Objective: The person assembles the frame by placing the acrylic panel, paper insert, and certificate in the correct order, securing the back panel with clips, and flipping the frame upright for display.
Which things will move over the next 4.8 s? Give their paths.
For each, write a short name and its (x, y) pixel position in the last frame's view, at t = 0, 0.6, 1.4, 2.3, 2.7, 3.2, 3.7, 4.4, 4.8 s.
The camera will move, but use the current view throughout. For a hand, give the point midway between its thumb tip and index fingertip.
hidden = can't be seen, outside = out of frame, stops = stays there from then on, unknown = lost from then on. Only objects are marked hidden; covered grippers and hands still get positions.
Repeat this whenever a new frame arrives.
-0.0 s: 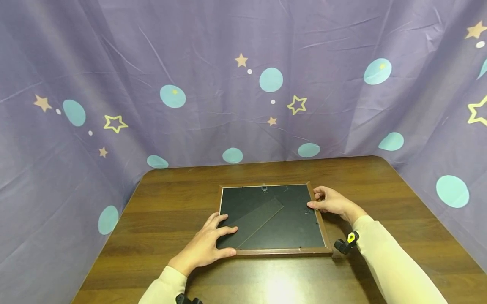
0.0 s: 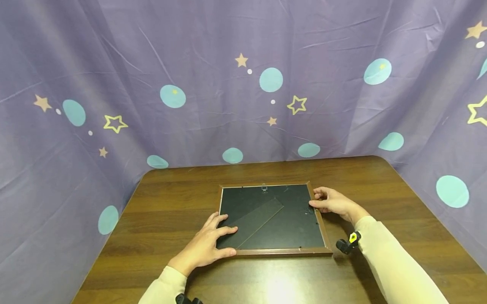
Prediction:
right hand: (305, 197) (306, 196) (306, 196) (308, 196) (298, 230) (291, 235) (288, 234) (285, 229) (285, 231)

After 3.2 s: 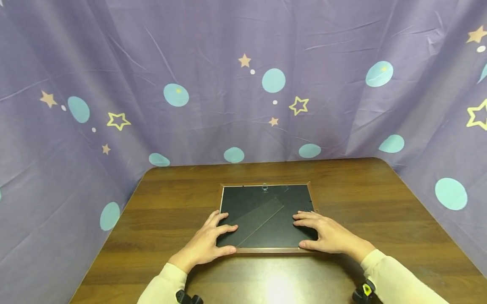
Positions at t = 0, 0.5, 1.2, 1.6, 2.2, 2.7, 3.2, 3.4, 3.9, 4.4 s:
right hand: (291, 234) (289, 233) (285, 228) (285, 230) (237, 235) (232, 234) (231, 233) (230, 233) (229, 234) (229, 229)

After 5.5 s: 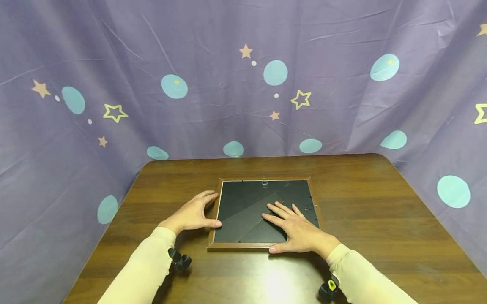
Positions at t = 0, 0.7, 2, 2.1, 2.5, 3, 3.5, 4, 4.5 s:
left hand: (214, 209) (210, 229) (212, 228) (213, 228) (215, 225) (218, 200) (220, 200) stops

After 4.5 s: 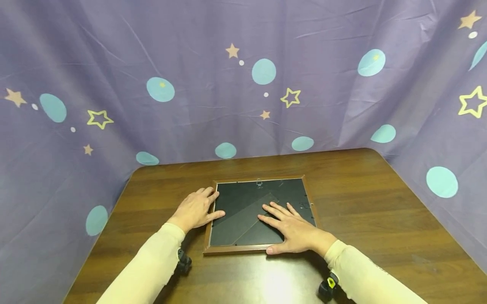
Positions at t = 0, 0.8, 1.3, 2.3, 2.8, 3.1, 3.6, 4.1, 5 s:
wooden picture frame: (263, 212) (263, 212) (263, 212) (263, 212) (263, 212) (263, 212) (263, 212) (263, 212) (263, 201)
left hand: (216, 203) (216, 219) (216, 220) (214, 220) (207, 222) (212, 223) (214, 225) (214, 225) (213, 217)
right hand: (257, 233) (234, 190) (231, 189) (249, 184) (310, 204) (306, 212) unknown

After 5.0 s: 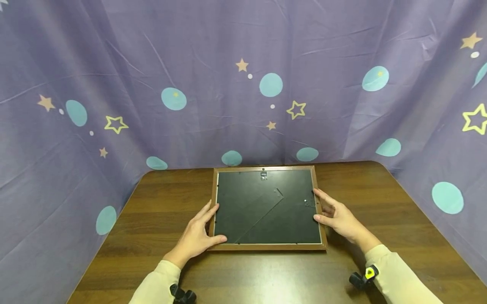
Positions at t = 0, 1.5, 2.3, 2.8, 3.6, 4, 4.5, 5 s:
wooden picture frame: (266, 208) (264, 190) (267, 188) (268, 182) (262, 183) (259, 187) stops
left hand: (217, 221) (221, 209) (217, 216) (219, 219) (212, 224) (213, 230) (234, 196) (251, 183)
right hand: (309, 203) (306, 179) (312, 164) (312, 173) (303, 194) (298, 206) (302, 196) (297, 200)

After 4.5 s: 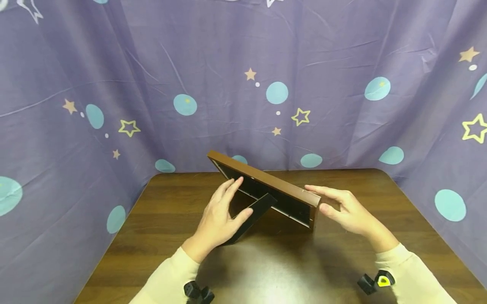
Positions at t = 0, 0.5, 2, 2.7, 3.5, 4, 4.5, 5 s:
wooden picture frame: (265, 191) (265, 190) (257, 198) (253, 195) (258, 202) (260, 203) (263, 204) (267, 208)
left hand: (242, 196) (258, 184) (246, 204) (236, 196) (216, 189) (214, 189) (198, 181) (202, 198)
right hand: (307, 198) (302, 201) (257, 191) (256, 164) (284, 148) (287, 150) (305, 157) (322, 177)

